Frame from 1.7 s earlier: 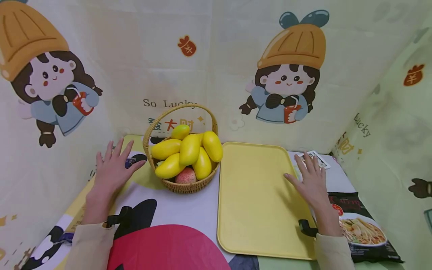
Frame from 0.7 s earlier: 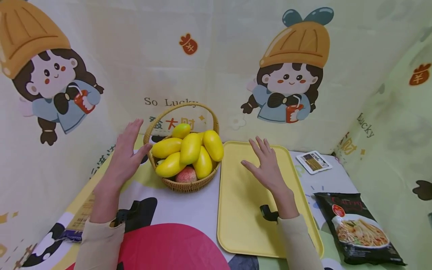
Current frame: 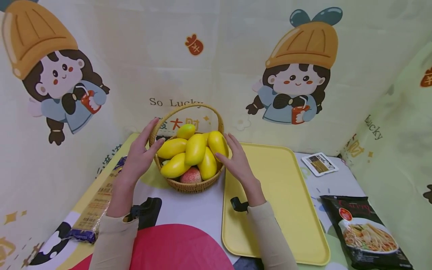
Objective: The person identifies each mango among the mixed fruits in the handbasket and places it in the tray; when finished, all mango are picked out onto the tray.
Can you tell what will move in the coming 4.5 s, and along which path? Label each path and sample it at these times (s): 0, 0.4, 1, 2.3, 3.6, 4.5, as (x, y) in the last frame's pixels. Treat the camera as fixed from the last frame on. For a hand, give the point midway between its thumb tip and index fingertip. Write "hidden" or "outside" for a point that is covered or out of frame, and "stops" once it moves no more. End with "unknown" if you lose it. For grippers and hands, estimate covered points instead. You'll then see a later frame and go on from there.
yellow mango: (217, 145) (216, 145) (227, 139) (240, 156) (235, 150) (235, 152)
right hand: (219, 144) (217, 142) (228, 137) (241, 157) (231, 142) (187, 144)

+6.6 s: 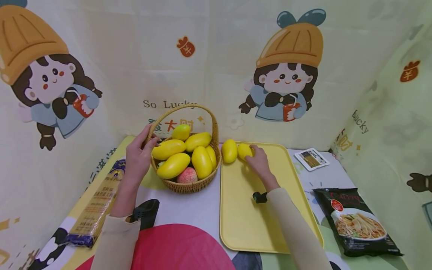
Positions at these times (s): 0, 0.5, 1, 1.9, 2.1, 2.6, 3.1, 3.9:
yellow mango: (202, 163) (202, 163) (202, 163) (202, 163) (200, 162) (198, 159) (208, 153) (250, 147)
right hand: (249, 152) (248, 148) (249, 145) (203, 155) (198, 157) (195, 156) (205, 147) (249, 143)

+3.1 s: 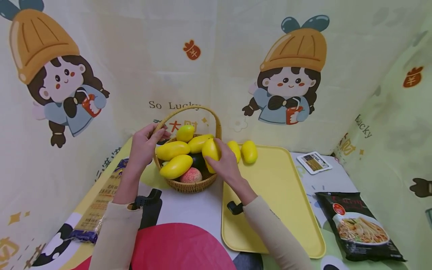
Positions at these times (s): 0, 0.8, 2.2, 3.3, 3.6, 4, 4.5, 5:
yellow mango: (211, 154) (252, 149) (265, 151) stops
right hand: (209, 148) (251, 145) (267, 145) (228, 146) (202, 157) (179, 162) (169, 166) (172, 168)

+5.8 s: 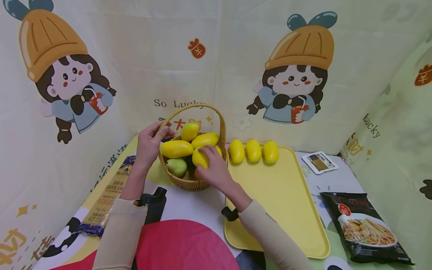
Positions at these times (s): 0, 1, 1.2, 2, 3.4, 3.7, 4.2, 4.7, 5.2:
yellow mango: (202, 157) (235, 153) (241, 152) (277, 151) (287, 152) stops
right hand: (197, 158) (233, 154) (242, 152) (279, 149) (289, 148) (292, 147) (280, 147) (251, 147) (224, 152)

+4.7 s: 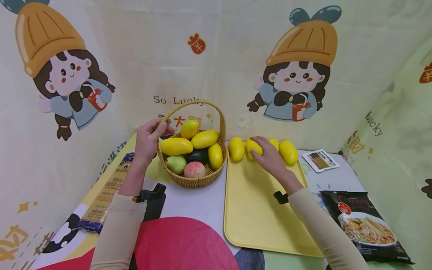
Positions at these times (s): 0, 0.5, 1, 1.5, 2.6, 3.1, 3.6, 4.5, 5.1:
yellow mango: (176, 146) (176, 146) (176, 146) (176, 146) (173, 147) (183, 150) (198, 152) (223, 157) (239, 166)
right hand: (251, 145) (223, 150) (197, 155) (179, 150) (172, 148) (182, 151) (194, 154) (222, 159) (239, 167)

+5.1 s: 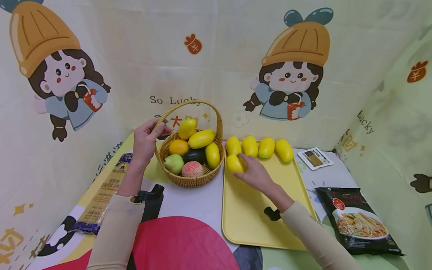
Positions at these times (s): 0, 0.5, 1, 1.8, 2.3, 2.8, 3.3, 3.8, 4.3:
yellow mango: (236, 164) (235, 171) (233, 174) (233, 177) stops
yellow mango: (202, 139) (202, 139) (202, 139) (202, 139) (200, 139) (199, 140) (199, 141) (202, 144) (217, 151)
right hand: (235, 165) (235, 168) (235, 167) (222, 151) (203, 140) (199, 139) (199, 140) (200, 144) (217, 151)

